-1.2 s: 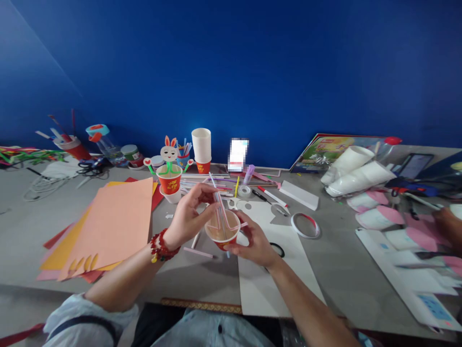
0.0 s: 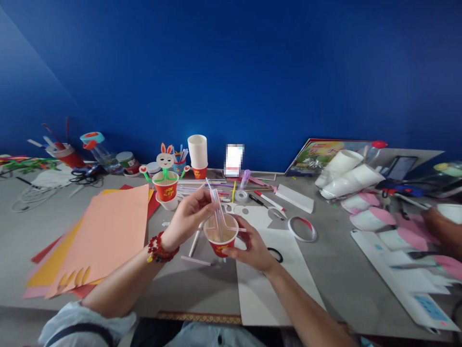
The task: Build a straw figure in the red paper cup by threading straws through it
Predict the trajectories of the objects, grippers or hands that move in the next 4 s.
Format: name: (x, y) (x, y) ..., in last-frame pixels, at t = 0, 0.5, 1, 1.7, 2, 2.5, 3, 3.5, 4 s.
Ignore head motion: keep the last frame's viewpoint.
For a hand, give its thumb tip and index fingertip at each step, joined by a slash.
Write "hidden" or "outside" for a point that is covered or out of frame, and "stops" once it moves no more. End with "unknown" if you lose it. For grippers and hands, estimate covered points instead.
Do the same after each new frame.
red paper cup: (222, 235) (224, 237) (215, 249) (218, 237) (216, 231) stops
bundle of bent pink and blue straws: (218, 212) (210, 205) (212, 206) (190, 233) (214, 246) (229, 242) stops
left hand: (219, 203)/(220, 201) (205, 192)/(204, 190) (207, 191)/(204, 189) (194, 206)/(194, 207) (223, 222)/(221, 223) (232, 232)/(233, 237) (230, 227)/(233, 239) (231, 229)/(233, 234) (234, 234)/(235, 235)
right hand: (223, 253)/(224, 216) (226, 249)/(225, 216) (217, 271)/(210, 225) (223, 228)/(221, 219) (219, 235)/(220, 233) (233, 224)/(238, 227) stops

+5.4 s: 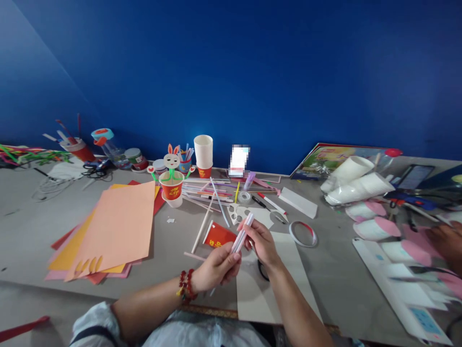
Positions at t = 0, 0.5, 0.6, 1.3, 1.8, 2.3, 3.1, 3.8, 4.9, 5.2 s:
bundle of bent pink and blue straws: (238, 244) (237, 244) (236, 245) (234, 248) (234, 246) (234, 246) (230, 247) (225, 246) (285, 200) (280, 193)
left hand: (240, 252)/(238, 260) (240, 256)/(238, 265) (240, 258)/(239, 264) (233, 247)/(243, 255) (229, 238)/(248, 249) (236, 248)/(235, 248) (240, 242)/(241, 247) (229, 234)/(226, 244) (232, 246)/(239, 243) (218, 238)/(221, 243)
right hand: (244, 223)/(239, 230) (243, 224)/(239, 233) (242, 223)/(237, 232) (238, 225)/(238, 235) (238, 227)/(245, 238) (240, 228)/(234, 230) (241, 229)/(239, 233) (251, 241)/(250, 245) (289, 218)/(283, 219) (285, 193)/(286, 194)

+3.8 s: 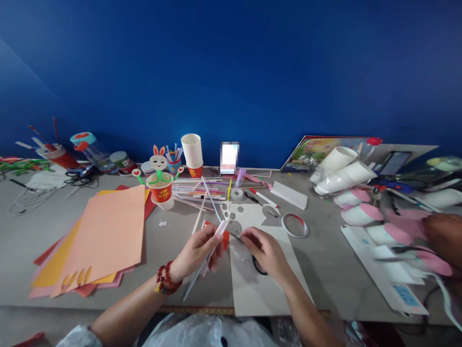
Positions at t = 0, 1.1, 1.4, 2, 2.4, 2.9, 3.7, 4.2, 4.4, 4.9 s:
red paper cup: (216, 235) (216, 235) (216, 235) (207, 239) (171, 220) (169, 223) stops
bundle of bent pink and blue straws: (214, 246) (274, 195) (270, 188) (266, 186) stops
white straw: (198, 219) (198, 219) (198, 219) (198, 219) (198, 219) (198, 219) (196, 218) (206, 242) (204, 246) (201, 248)
black-handled scissors: (254, 253) (254, 253) (254, 253) (254, 253) (243, 247) (248, 239) (249, 250) stops
left hand: (221, 233)/(219, 243) (223, 244)/(231, 241) (209, 238)/(214, 243) (204, 249)/(209, 217) (177, 226)/(182, 203) (174, 230)/(176, 207) (202, 269)/(216, 264) (209, 239)/(209, 237) (210, 235)/(207, 241) (210, 234)/(206, 236)
right hand: (243, 238)/(243, 241) (280, 212)/(275, 213) (275, 187)/(276, 189) (215, 247)/(214, 227) (236, 243)/(232, 233) (254, 238)/(245, 234) (197, 239)/(194, 237) (214, 255)/(214, 256) (213, 265)/(211, 268) (213, 203)/(215, 203)

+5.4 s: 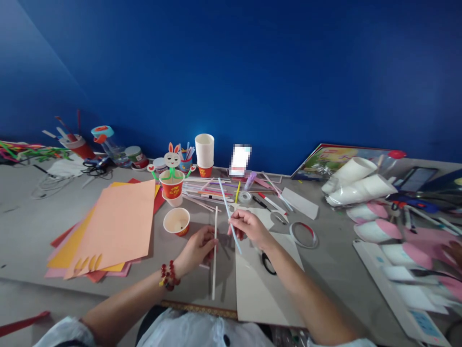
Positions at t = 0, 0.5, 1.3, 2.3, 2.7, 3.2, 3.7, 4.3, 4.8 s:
white straw: (215, 251) (224, 246) (224, 246) (224, 246) (224, 246) (223, 247) (219, 225) (227, 214) (227, 214)
pale blue straw: (230, 216) (232, 226) (214, 222) (203, 226) (218, 241) (257, 242) (249, 250) (220, 248) (215, 254)
left hand: (220, 238)/(217, 235) (222, 234)/(220, 220) (217, 221)/(219, 226) (198, 205)/(203, 219) (215, 223)/(222, 235) (226, 250)/(227, 238) (214, 234)/(219, 234) (218, 216)/(218, 224) (220, 220)/(220, 230)
right hand: (229, 219)/(233, 224) (232, 229)/(233, 231) (231, 253)/(232, 270) (220, 252)/(220, 277) (223, 258)/(223, 260) (256, 237)/(257, 237) (248, 245)/(248, 241) (239, 202)/(238, 204) (229, 191)/(230, 186)

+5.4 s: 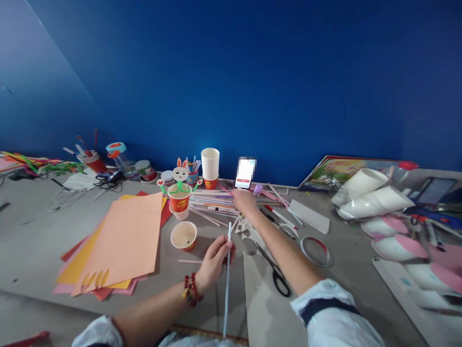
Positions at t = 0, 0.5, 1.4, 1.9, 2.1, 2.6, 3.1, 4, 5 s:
pale blue straw: (227, 277) (227, 276) (220, 256) (219, 259) (221, 259) (221, 258) (221, 255) (216, 249) (218, 250)
pink and orange straws: (222, 205) (222, 206) (229, 206) (231, 243) stops
left hand: (233, 240)/(232, 250) (233, 239)/(232, 249) (224, 231)/(224, 237) (234, 239)/(236, 241) (235, 240)/(236, 242) (235, 239)/(236, 239) (230, 231)/(232, 235) (226, 223)/(229, 226) (227, 222)/(232, 219)
right hand: (231, 202)/(232, 195) (229, 207)/(228, 201) (232, 218)/(230, 220) (234, 258)/(231, 264) (235, 258)/(232, 266) (235, 258)/(232, 268) (234, 262)/(231, 271) (232, 263)/(232, 275) (238, 260)/(231, 272)

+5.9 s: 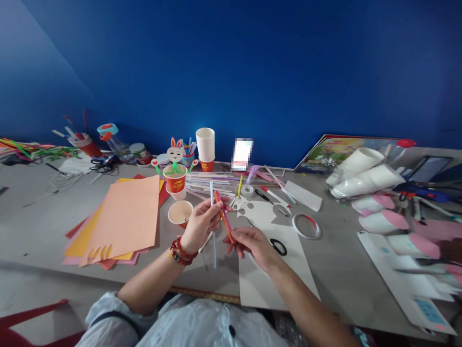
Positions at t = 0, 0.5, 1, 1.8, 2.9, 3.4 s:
pale blue straw: (213, 224) (214, 224) (217, 227) (222, 228) (222, 244) (221, 250)
pink and orange straws: (225, 219) (225, 219) (226, 220) (225, 221) (231, 220) (229, 229)
left hand: (223, 202)/(229, 200) (223, 202)/(229, 199) (225, 202)/(232, 200) (225, 208)/(233, 213) (234, 219)/(236, 229) (237, 217)/(240, 229)
right hand: (231, 232)/(225, 243) (229, 234)/(223, 243) (227, 233)/(225, 241) (225, 233)/(223, 243) (231, 210)/(228, 210) (231, 207)/(232, 210)

